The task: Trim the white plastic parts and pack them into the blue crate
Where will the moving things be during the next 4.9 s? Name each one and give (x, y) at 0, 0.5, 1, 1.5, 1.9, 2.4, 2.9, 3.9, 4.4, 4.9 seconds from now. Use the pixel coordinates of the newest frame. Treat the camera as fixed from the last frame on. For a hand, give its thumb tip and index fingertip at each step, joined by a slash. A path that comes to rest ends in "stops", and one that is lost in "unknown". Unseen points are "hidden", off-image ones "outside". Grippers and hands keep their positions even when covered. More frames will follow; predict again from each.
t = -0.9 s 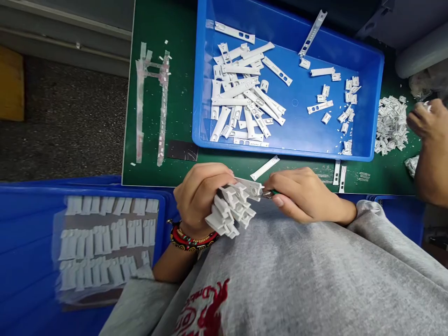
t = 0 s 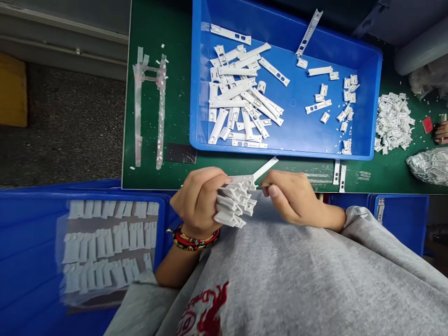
bunch of white plastic strips: (234, 202) (239, 201) (223, 185) (225, 186) (225, 184) (233, 182) (222, 176) (227, 185) (229, 192) (232, 199)
green-handled trimming knife: (263, 189) (266, 190) (276, 185) (274, 186) (275, 185) (271, 176) (276, 167) (271, 179) (277, 180) (274, 193)
white plastic strip: hidden hidden (249, 200) (245, 204) (246, 201) (246, 192) (256, 173) hidden hidden (256, 180)
left hand: (231, 187)/(233, 183) (234, 187)/(238, 181) (250, 206)/(250, 201) (248, 210)/(246, 216) (252, 207)/(247, 208) (248, 191)/(244, 190) (242, 182)/(236, 171) (250, 191)/(243, 186) (249, 195)/(243, 193) (251, 198)/(247, 192)
right hand: (268, 189)/(263, 198) (252, 193)/(263, 199) (261, 194)/(276, 198) (258, 194)/(273, 201) (263, 191)/(282, 195) (257, 183)/(259, 180) (267, 174)/(269, 165) (276, 183)/(263, 185) (269, 187)/(262, 179) (266, 202)/(269, 198)

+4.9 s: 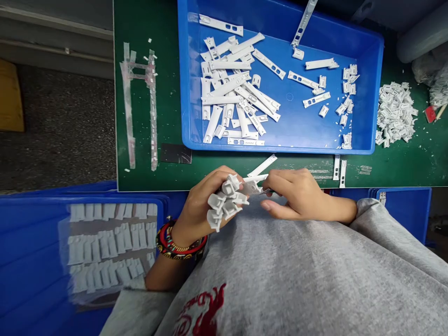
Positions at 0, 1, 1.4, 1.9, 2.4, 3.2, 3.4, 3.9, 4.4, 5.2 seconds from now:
bunch of white plastic strips: (225, 201) (223, 184) (228, 184) (212, 176) (220, 179) (229, 196) (231, 195) (228, 198) (225, 188) (222, 198)
green-handled trimming knife: (270, 193) (270, 186) (270, 190) (276, 183) (273, 168) (289, 173) (275, 176) (273, 197) (273, 179) (263, 175)
white plastic strip: (251, 188) (240, 209) (238, 213) (246, 200) (243, 161) stops
left hand: (246, 199)/(241, 193) (246, 203)/(250, 215) (243, 199)/(246, 215) (227, 178)/(230, 177) (237, 185)/(233, 193) (250, 207)/(244, 207) (253, 207)/(246, 201) (249, 208)/(243, 198) (244, 191)/(239, 185) (241, 185)/(241, 182)
right hand: (261, 203)/(265, 198) (257, 192)/(274, 193) (257, 197)/(268, 203) (259, 184)/(266, 191) (271, 170)/(270, 172) (264, 188)/(254, 178) (277, 179)/(265, 184) (259, 204)/(276, 207) (256, 187)/(254, 180) (252, 179)/(262, 185)

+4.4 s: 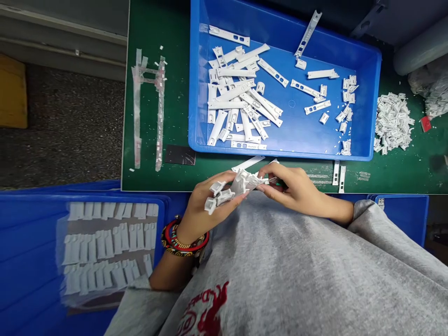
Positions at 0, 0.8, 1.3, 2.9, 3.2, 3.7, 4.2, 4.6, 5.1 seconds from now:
bunch of white plastic strips: (230, 189) (227, 199) (230, 206) (216, 179) (220, 181) (219, 202) (219, 204) (215, 186) (219, 186)
green-handled trimming knife: (276, 182) (267, 178) (265, 181) (274, 170) (277, 176) (270, 185) (265, 172) (259, 168) (265, 174)
white plastic strip: hidden (250, 176) (250, 177) (262, 171) (262, 172) hidden hidden hidden hidden
left hand: (248, 193)/(243, 187) (244, 187)/(246, 184) (238, 194)/(246, 180) (231, 183)/(225, 175) (234, 186)/(232, 179) (232, 196)/(236, 181) (236, 198)/(240, 186) (234, 183)/(242, 186) (244, 183)/(244, 186)
right hand: (259, 189)/(258, 183) (256, 182)/(265, 188) (253, 184)/(259, 187) (264, 175)/(268, 164) (278, 176)/(274, 169) (259, 193)/(259, 190) (257, 174)/(253, 175) (261, 168)/(254, 173) (252, 178)/(239, 157)

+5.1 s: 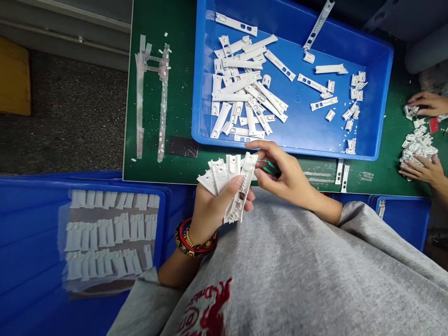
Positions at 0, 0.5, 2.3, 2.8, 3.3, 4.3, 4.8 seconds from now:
bunch of white plastic strips: (221, 177) (228, 178) (257, 166) (244, 184) (214, 199) (191, 223) (193, 218)
green-handled trimming knife: (269, 168) (265, 170) (314, 172) (281, 178) (283, 169) (235, 208) (235, 206)
white plastic strip with holes: (242, 188) (242, 187) (326, 165) stops
left hand: (247, 175)/(246, 179) (247, 176)/(246, 181) (266, 169)/(261, 176) (259, 188)/(257, 189) (232, 204)/(233, 201) (211, 222)/(213, 213) (211, 219)/(214, 207)
right hand: (255, 171)/(243, 149) (255, 169)/(243, 154) (316, 164)/(310, 166) (286, 183)/(269, 188) (248, 195)/(238, 182) (218, 219)/(242, 216) (224, 216)/(247, 213)

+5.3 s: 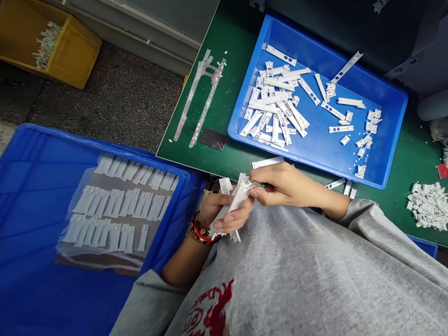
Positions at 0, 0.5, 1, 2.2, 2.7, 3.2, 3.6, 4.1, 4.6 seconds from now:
bunch of white plastic strips: (230, 198) (230, 198) (223, 175) (233, 185) (232, 183) (231, 185) (230, 183) (239, 188) (250, 193)
green-handled trimming knife: (261, 186) (259, 190) (289, 174) (266, 188) (291, 162) (274, 190) (277, 186) (286, 176) (277, 181)
white plastic strip: (234, 204) (234, 203) (263, 178) (280, 169) (280, 169) (280, 169) (280, 169) hidden hidden
white plastic strip: hidden hidden hidden (244, 200) (244, 199) (247, 198) (250, 194) (264, 179) (263, 176)
left hand: (233, 198)/(239, 210) (231, 198)/(232, 213) (237, 173)/(236, 175) (253, 197)/(246, 198) (255, 198)/(245, 199) (256, 198)/(246, 197) (261, 193)/(245, 194) (266, 192)/(256, 196) (254, 181)/(260, 178)
right hand: (247, 192)/(266, 195) (244, 197)/(264, 202) (275, 174)/(280, 177) (266, 192)/(254, 195) (268, 171)/(256, 162) (264, 194)/(279, 199) (263, 191)/(269, 194) (268, 182)/(270, 176) (263, 181)/(269, 189)

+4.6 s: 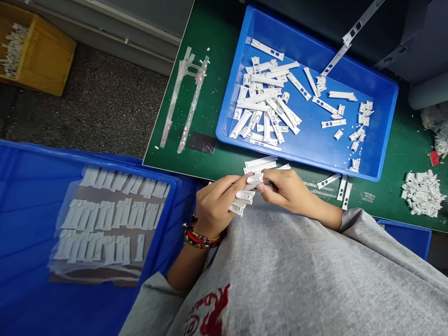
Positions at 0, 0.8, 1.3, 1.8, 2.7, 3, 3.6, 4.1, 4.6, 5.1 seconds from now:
bunch of white plastic strips: (242, 199) (225, 180) (234, 186) (238, 181) (246, 180) (243, 182) (239, 186) (233, 190) (235, 186) (226, 171)
green-handled trimming knife: (270, 185) (278, 167) (271, 175) (260, 187) (266, 191) (268, 193) (267, 191) (267, 187) (264, 190) hidden
white plastic strip: (255, 179) (261, 162) hidden hidden hidden hidden hidden hidden hidden hidden
white plastic strip: hidden hidden hidden hidden hidden (252, 187) (252, 187) (242, 201) (243, 199) (255, 183)
left hand: (246, 186)/(252, 181) (231, 175)/(232, 172) (242, 179)/(246, 189) (241, 181)/(242, 190) (244, 185)/(246, 196) (244, 183)/(247, 188) (255, 192)/(249, 190) (244, 191)/(250, 208) (242, 188)/(246, 206) (236, 170)/(243, 175)
right hand: (254, 186)/(262, 193) (268, 167)/(268, 164) (268, 178)/(265, 183) (261, 187)/(256, 192) (271, 176)/(259, 179) (257, 196)/(270, 202) (254, 195)/(268, 203) (254, 196)/(268, 199) (249, 197)/(263, 203) (269, 172)/(273, 180)

